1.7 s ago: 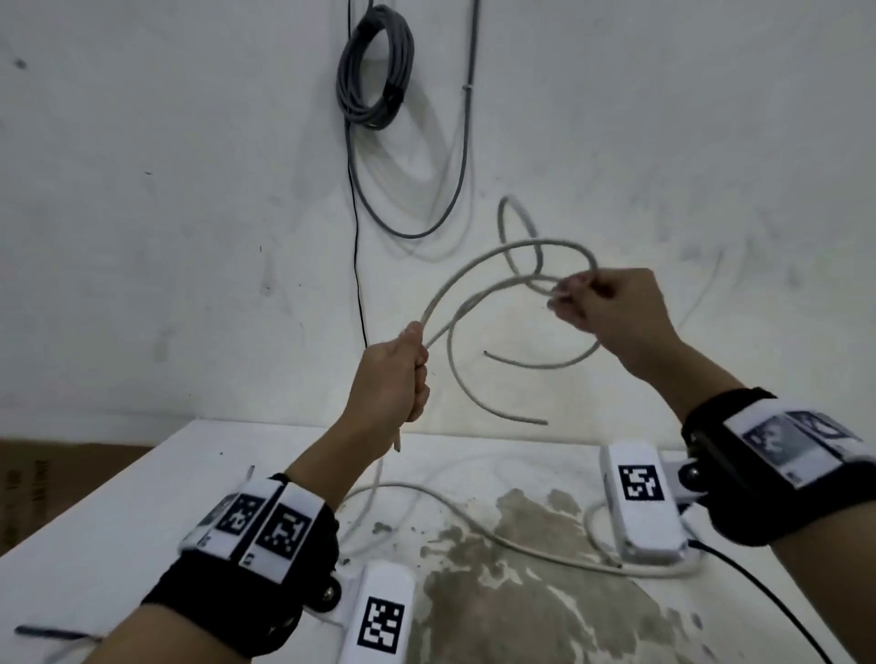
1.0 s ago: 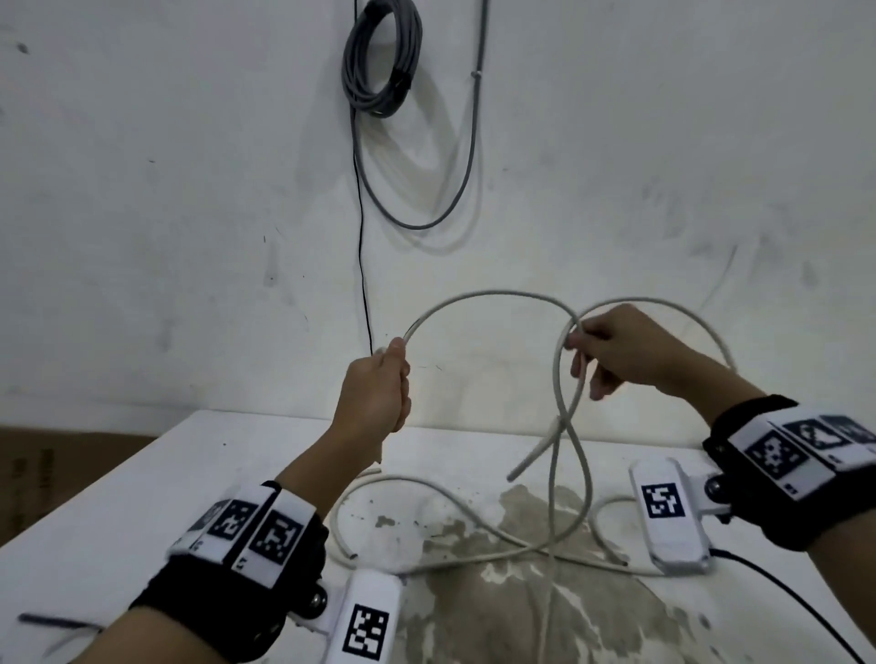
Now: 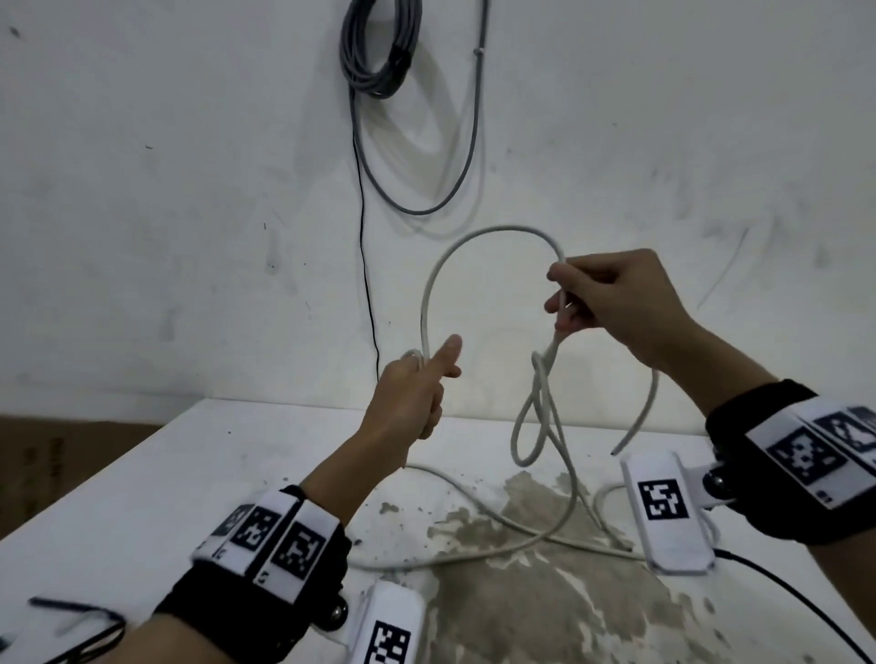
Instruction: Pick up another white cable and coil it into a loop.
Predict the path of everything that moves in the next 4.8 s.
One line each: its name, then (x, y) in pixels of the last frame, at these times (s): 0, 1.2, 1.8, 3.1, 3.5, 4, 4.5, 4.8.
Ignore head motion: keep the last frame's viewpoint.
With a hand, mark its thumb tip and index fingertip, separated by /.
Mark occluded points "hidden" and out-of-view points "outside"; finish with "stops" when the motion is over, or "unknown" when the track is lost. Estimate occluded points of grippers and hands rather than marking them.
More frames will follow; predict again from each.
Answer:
white cable: (541, 363) (477, 379) (499, 400) (500, 356) (457, 409) (450, 390) (457, 388) (446, 368)
left hand: (465, 337)/(458, 375) (410, 362)/(405, 388) (471, 393)/(456, 423) (465, 410)/(441, 431) (457, 384)/(455, 419) (420, 349)/(440, 372) (412, 313)/(421, 377) (401, 307)/(385, 354)
right hand: (552, 272)/(546, 284) (536, 365)/(527, 357) (521, 361)/(506, 341) (545, 352)/(545, 255) (479, 364)/(479, 371) (473, 336)/(473, 366) (491, 327)/(496, 365) (482, 349)/(470, 374)

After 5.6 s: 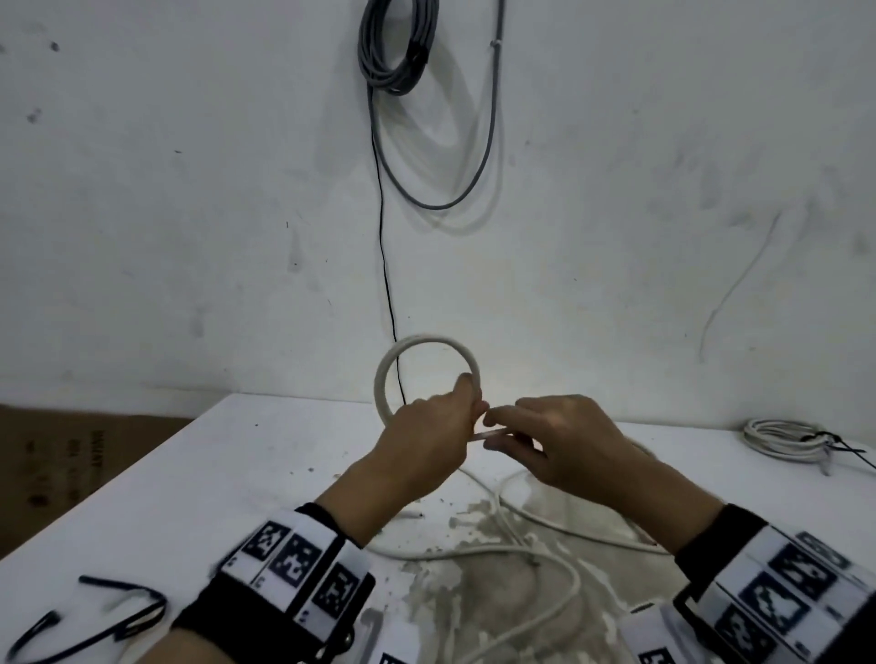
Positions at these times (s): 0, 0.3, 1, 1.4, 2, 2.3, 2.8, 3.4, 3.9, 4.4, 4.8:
white cable: (427, 381) (424, 399) (405, 340) (361, 312) (369, 369) (375, 394) (396, 397) (408, 385) (385, 377) (387, 378) (461, 460)
left hand: (482, 403)/(472, 403) (482, 424)/(444, 456) (321, 274)/(346, 303) (446, 287)/(449, 312) (426, 390)/(407, 385) (430, 398)/(419, 423) (444, 400)/(430, 447) (385, 328)/(366, 360) (348, 303)/(356, 324) (450, 394)/(441, 401) (481, 397)/(464, 438)
right hand: (491, 437)/(492, 432) (543, 403)/(533, 403) (506, 424)/(496, 409) (475, 423)/(461, 420) (531, 410)/(526, 416) (511, 418)/(503, 420) (529, 387)/(519, 387) (510, 420)/(503, 375) (451, 486)/(425, 422) (487, 496)/(469, 488) (475, 391)/(474, 383)

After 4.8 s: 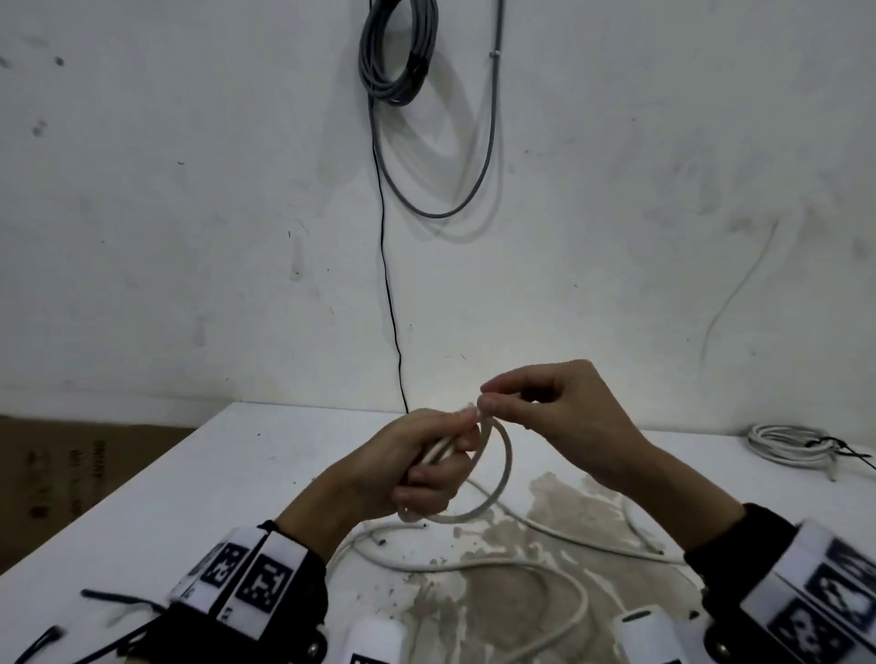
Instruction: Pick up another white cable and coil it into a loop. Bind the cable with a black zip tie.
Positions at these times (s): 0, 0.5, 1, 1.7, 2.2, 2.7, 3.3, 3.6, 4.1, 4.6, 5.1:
white cable: (465, 470) (485, 456) (513, 410) (493, 398) (475, 413) (462, 418) (448, 439) (410, 453) (339, 469) (191, 594) outside
black zip tie: (134, 600) (134, 600) (134, 600) (134, 600) (134, 600) (134, 600) (134, 600) (134, 600) (134, 600) (134, 600) outside
right hand: (478, 400)/(478, 392) (494, 361)/(492, 399) (550, 340)/(534, 380) (539, 368)/(510, 385) (511, 395)/(495, 409) (507, 366)/(496, 422) (468, 375)/(454, 417) (422, 389)/(424, 434) (356, 422)/(359, 441) (218, 522)/(229, 551) (150, 648)/(146, 636)

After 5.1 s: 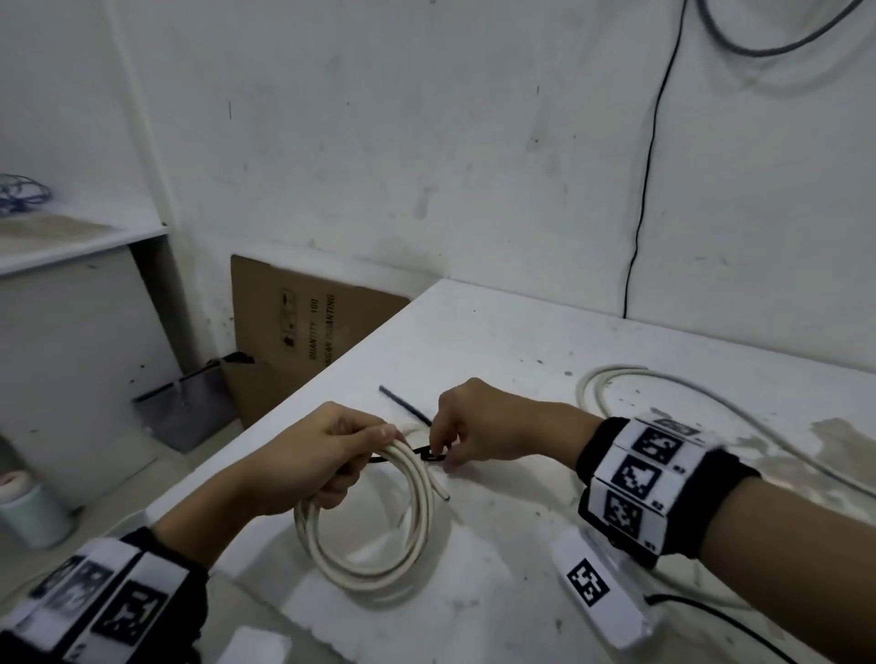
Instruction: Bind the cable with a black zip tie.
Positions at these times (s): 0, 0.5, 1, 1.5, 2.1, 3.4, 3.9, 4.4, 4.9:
white cable: (367, 516) (406, 509) (537, 477) (766, 509) (804, 503) (787, 433) (816, 443) (823, 445) (816, 448)
black zip tie: (418, 415) (434, 410) (566, 387) (839, 358) outside (827, 382) (856, 393) (864, 389) (855, 391)
left hand: (393, 425)/(406, 458) (427, 423)/(428, 454) (551, 391)/(570, 419) (775, 414)/(802, 446) (825, 417)/(810, 454) (759, 353)/(789, 386) (791, 358)/(812, 384) stops
right hand: (443, 464)/(434, 453) (435, 443)/(456, 449) (613, 413)/(597, 419) (869, 407)/(856, 418) outside/(840, 434) (817, 416)/(804, 352) (831, 388)/(845, 422) (854, 390)/(837, 425) (822, 392)/(837, 431)

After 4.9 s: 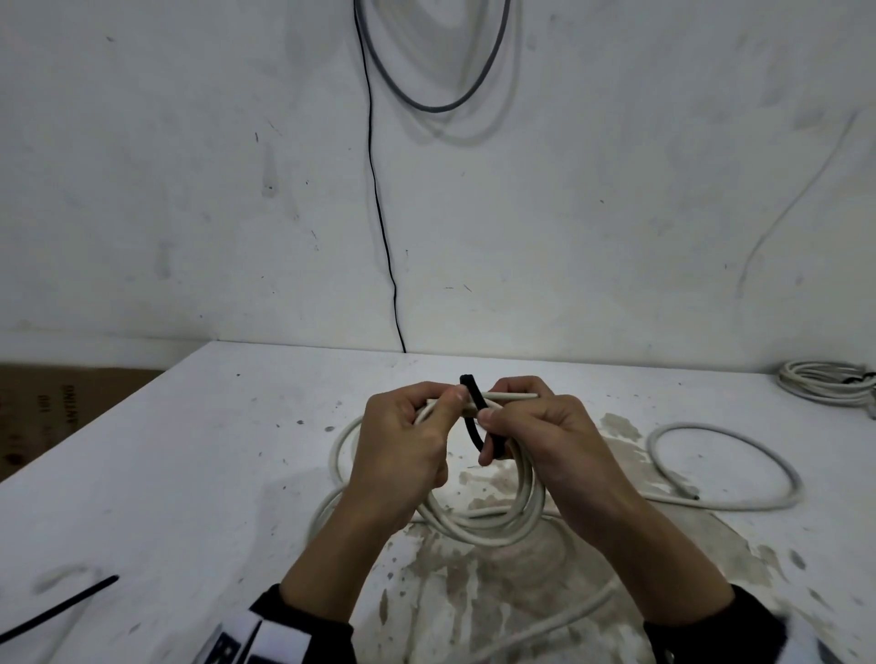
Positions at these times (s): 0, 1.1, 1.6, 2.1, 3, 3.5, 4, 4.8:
white cable: (479, 472) (485, 470) (489, 470) (465, 482) (496, 504) (512, 494) (502, 494) (511, 487)
black zip tie: (478, 413) (498, 405) (506, 406) (505, 424) (526, 390) (511, 400) (534, 376) (540, 363)
left hand: (454, 387)/(476, 401) (481, 389)/(508, 397) (502, 401)/(512, 407) (494, 421)/(511, 415) (493, 398)/(516, 419) (493, 400)/(513, 424) (519, 398)/(523, 397) (480, 376)/(489, 409)
right hand: (476, 415)/(476, 456) (521, 414)/(525, 442) (507, 393)/(525, 434) (503, 396)/(490, 402) (560, 337)/(547, 369) (531, 373)/(522, 394) (560, 350)/(545, 368) (501, 385)/(534, 324)

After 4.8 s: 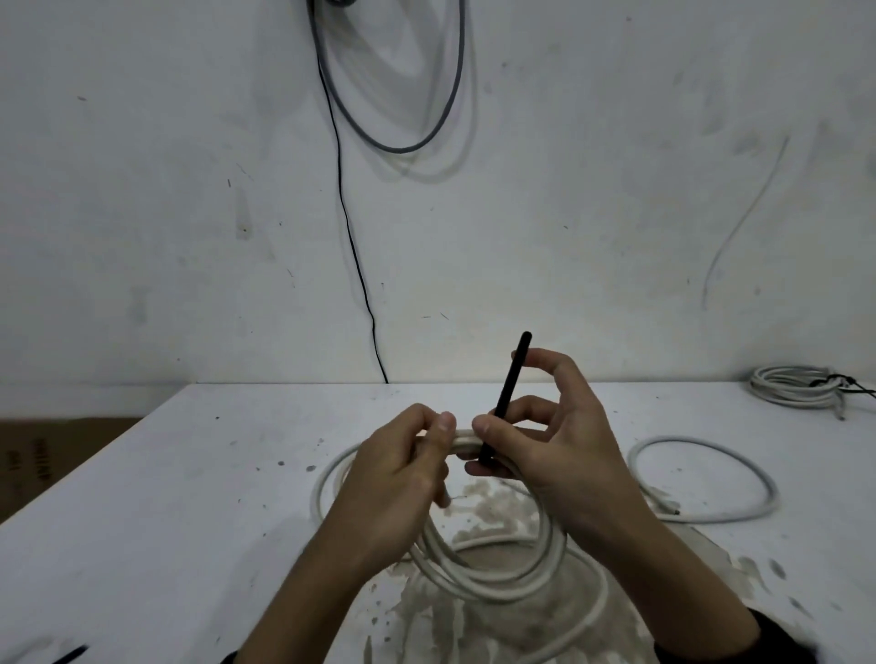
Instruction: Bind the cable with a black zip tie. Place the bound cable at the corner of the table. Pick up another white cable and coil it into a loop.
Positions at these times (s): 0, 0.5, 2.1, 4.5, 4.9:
white cable: (486, 520) (467, 532) (490, 411) (818, 392) (818, 392)
black zip tie: (506, 394) (501, 401) (543, 340) outside outside
white cable: (589, 561) (589, 561) (589, 561) (589, 561) outside
left hand: (450, 411)/(461, 443) (477, 453)/(486, 417) (433, 385)/(455, 475) unknown
right hand: (470, 418)/(499, 356) (479, 412)/(473, 421) (572, 332)/(527, 378) unknown

